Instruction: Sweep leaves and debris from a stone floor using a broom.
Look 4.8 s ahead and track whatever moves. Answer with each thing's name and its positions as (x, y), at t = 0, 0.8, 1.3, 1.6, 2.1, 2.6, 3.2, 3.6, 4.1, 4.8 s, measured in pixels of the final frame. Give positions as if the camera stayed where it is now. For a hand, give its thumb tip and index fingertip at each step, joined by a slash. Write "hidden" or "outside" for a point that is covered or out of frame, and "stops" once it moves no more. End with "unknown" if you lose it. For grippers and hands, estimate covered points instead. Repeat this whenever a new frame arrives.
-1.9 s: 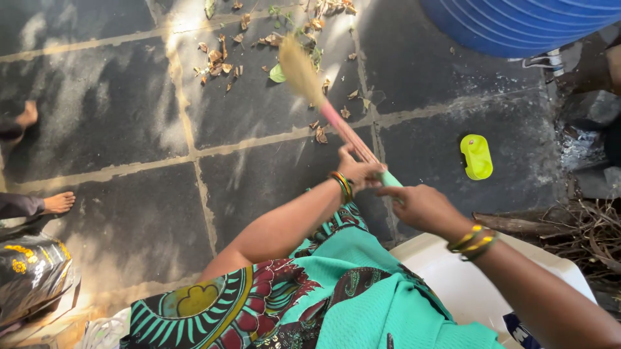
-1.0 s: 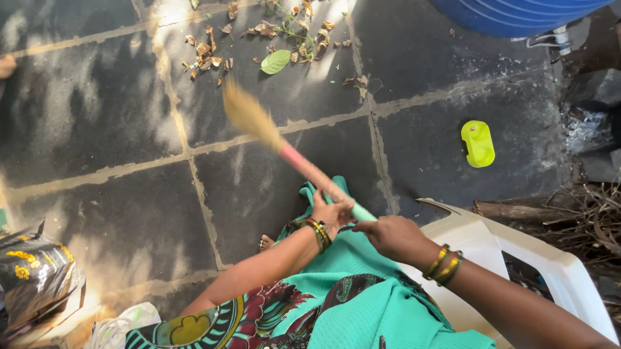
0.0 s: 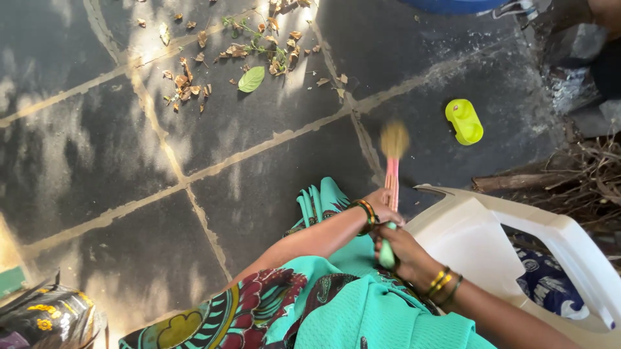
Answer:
grass broom with pink and green handle: (392, 169) (359, 135) (395, 131) (360, 141) (441, 157) (372, 85) (395, 103) (480, 116) (469, 98) (537, 126)
left hand: (401, 220)/(390, 190) (363, 181)/(352, 164) (392, 202)/(380, 177) (372, 183)/(357, 171) (442, 211)/(433, 201) (395, 160)/(378, 145) (408, 170)/(393, 152) (444, 168)/(440, 144) (440, 160)/(429, 140) (496, 165)/(486, 158)
right hand: (377, 227)/(376, 230) (352, 186)/(350, 193) (376, 210)/(379, 215) (365, 190)/(363, 194) (426, 219)/(423, 220) (399, 172)/(401, 173) (403, 187)/(405, 186) (435, 166)/(434, 167) (436, 149)/(435, 153) (502, 149)/(498, 151)

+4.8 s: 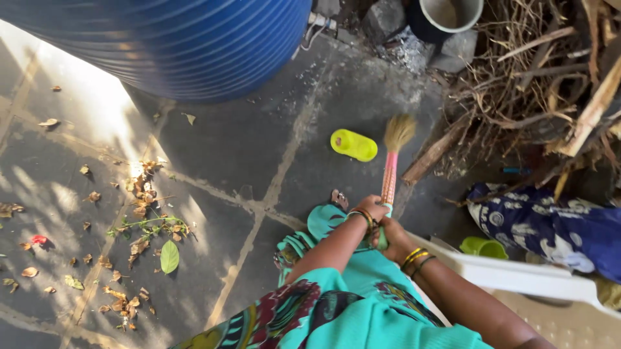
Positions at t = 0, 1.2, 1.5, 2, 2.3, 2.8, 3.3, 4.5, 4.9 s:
grass broom with pink and green handle: (391, 161) (380, 124) (450, 154) (371, 158) (455, 195) (452, 232) (474, 221) (388, 226) (414, 201)
left hand: (389, 208)/(381, 199) (394, 194)/(382, 174) (424, 207)/(422, 192) (392, 221)/(390, 217) (466, 286)/(460, 273) (455, 298)/(452, 289) (419, 302)/(421, 282) (398, 264)/(402, 262) (421, 275)/(409, 239)
right hand: (375, 215)/(373, 222) (408, 205)/(408, 209) (435, 207)/(430, 215) (414, 229)/(413, 233) (472, 301)/(488, 279) (499, 323)/(509, 296) (503, 259)/(511, 256) (400, 284)/(396, 287) (417, 289)/(410, 282)

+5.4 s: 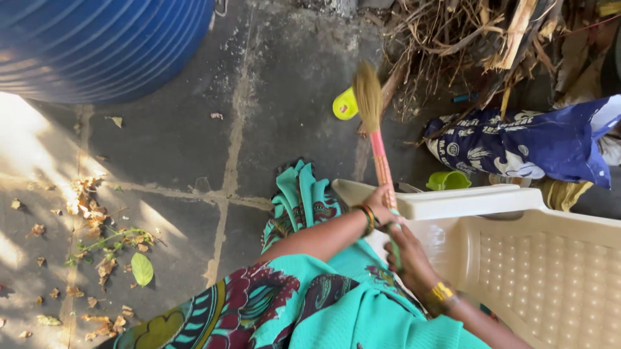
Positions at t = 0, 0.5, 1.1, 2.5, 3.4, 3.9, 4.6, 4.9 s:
grass broom with pink and green handle: (376, 143) (357, 173) (351, 181) (371, 147) (374, 121) (333, 66) (261, 79) (268, 130)
left hand: (404, 218)/(391, 180) (382, 240)/(371, 205) (383, 234)/(375, 213) (427, 219)/(420, 210) (432, 195)/(434, 200) (380, 115)/(378, 116) (337, 113)/(321, 107) (332, 146)/(321, 139)
right hand: (396, 225)/(390, 223) (372, 255)/(366, 252) (376, 248)/(365, 249) (433, 219)/(420, 217) (430, 202)/(421, 201) (384, 106)/(376, 122) (332, 98)/(326, 102) (316, 142)/(314, 146)

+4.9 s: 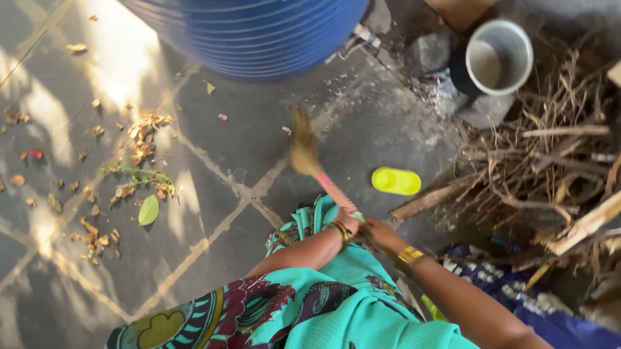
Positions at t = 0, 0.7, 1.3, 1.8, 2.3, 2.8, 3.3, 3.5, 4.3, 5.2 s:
grass broom with pink and green handle: (324, 181) (267, 160) (210, 154) (200, 130) (151, 110) (140, 109) (150, 182) (185, 183) (170, 205) (133, 134)
dry brown leaves and debris: (123, 187) (123, 187) (123, 187) (123, 187) (123, 187) (123, 187) (123, 187) (123, 187) (123, 187) (31, 179)
left hand: (366, 223)/(361, 210) (315, 178)/(317, 175) (251, 161)/(247, 157) (268, 174)/(254, 164) (238, 151)/(222, 144) (199, 122)/(208, 120) (225, 145)/(221, 155) (229, 132)/(227, 135) (194, 156)/(200, 151) (168, 92)/(173, 93)
right hand: (359, 224)/(354, 223) (304, 186)/(306, 192) (240, 170)/(237, 169) (237, 191)/(233, 177) (208, 174)/(203, 160) (200, 127)/(202, 130) (211, 146)/(183, 141) (210, 138)/(200, 142) (176, 160)/(174, 159) (169, 105)/(151, 92)

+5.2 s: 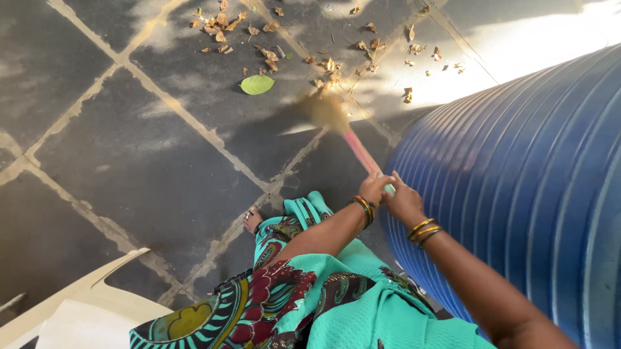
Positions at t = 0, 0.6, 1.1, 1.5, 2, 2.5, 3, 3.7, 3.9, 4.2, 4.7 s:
grass broom with pink and green handle: (352, 141) (262, 177) (297, 99) (208, 177) (268, 96) (166, 141) (205, 145) (147, 93) (167, 128) (218, 67) (178, 51)
large green leaf: (257, 84) (257, 84) (304, 19) outside stops
dry brown leaves and debris: (315, 56) (307, 50) (325, 40) (351, 19) stops
left hand: (392, 179)/(389, 178) (315, 192)/(314, 188) (323, 156)/(329, 154) (261, 192)/(276, 188) (303, 121)/(309, 126) (244, 169)/(233, 165) (265, 150)/(263, 150) (213, 145)/(207, 143) (226, 137)/(228, 140) (263, 100)/(268, 103) (228, 75)/(240, 82)
right hand: (383, 193)/(394, 172) (318, 211)/(315, 201) (318, 178)/(322, 159) (271, 206)/(265, 189) (284, 145)/(289, 140) (231, 179)/(219, 162) (240, 150)/(245, 148) (197, 157)/(198, 135) (201, 140)/(203, 131) (242, 108)/(244, 106) (232, 80)/(234, 71)

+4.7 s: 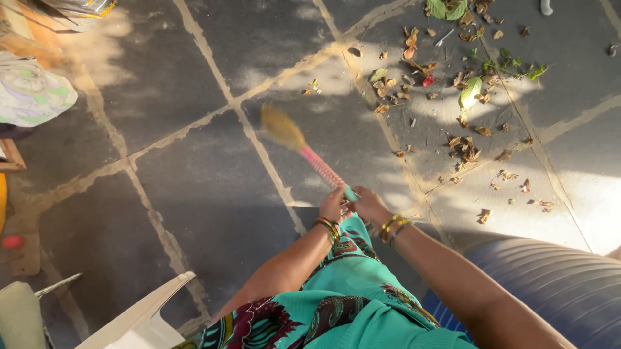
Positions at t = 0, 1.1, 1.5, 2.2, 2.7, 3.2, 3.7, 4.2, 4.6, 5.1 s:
grass broom with pink and green handle: (308, 154) (365, 104) (420, 126) (445, 139) (481, 149) (460, 206) (476, 256) (417, 266) (493, 246) (531, 212)
dry brown leaves and debris: (456, 107) (456, 107) (476, 91) (496, 149) (496, 149) (496, 149) (496, 149) (496, 149) (496, 149) (516, 109)
left hand: (342, 187)/(347, 190) (378, 132)/(383, 142) (437, 186)/(438, 193) (473, 207)/(471, 215) (471, 232)/(463, 237) (472, 274)/(453, 265) (444, 303)/(435, 286) (404, 301)/(409, 294) (432, 287)/(437, 282) (508, 262)/(497, 262)
right hand: (350, 204)/(350, 190) (376, 145)/(375, 138) (445, 200)/(433, 190) (475, 214)/(466, 208) (461, 237)/(458, 229) (445, 275)/(459, 262) (428, 326)/(429, 314) (415, 305)/(409, 308) (438, 307)/(439, 300) (494, 269)/(491, 268)

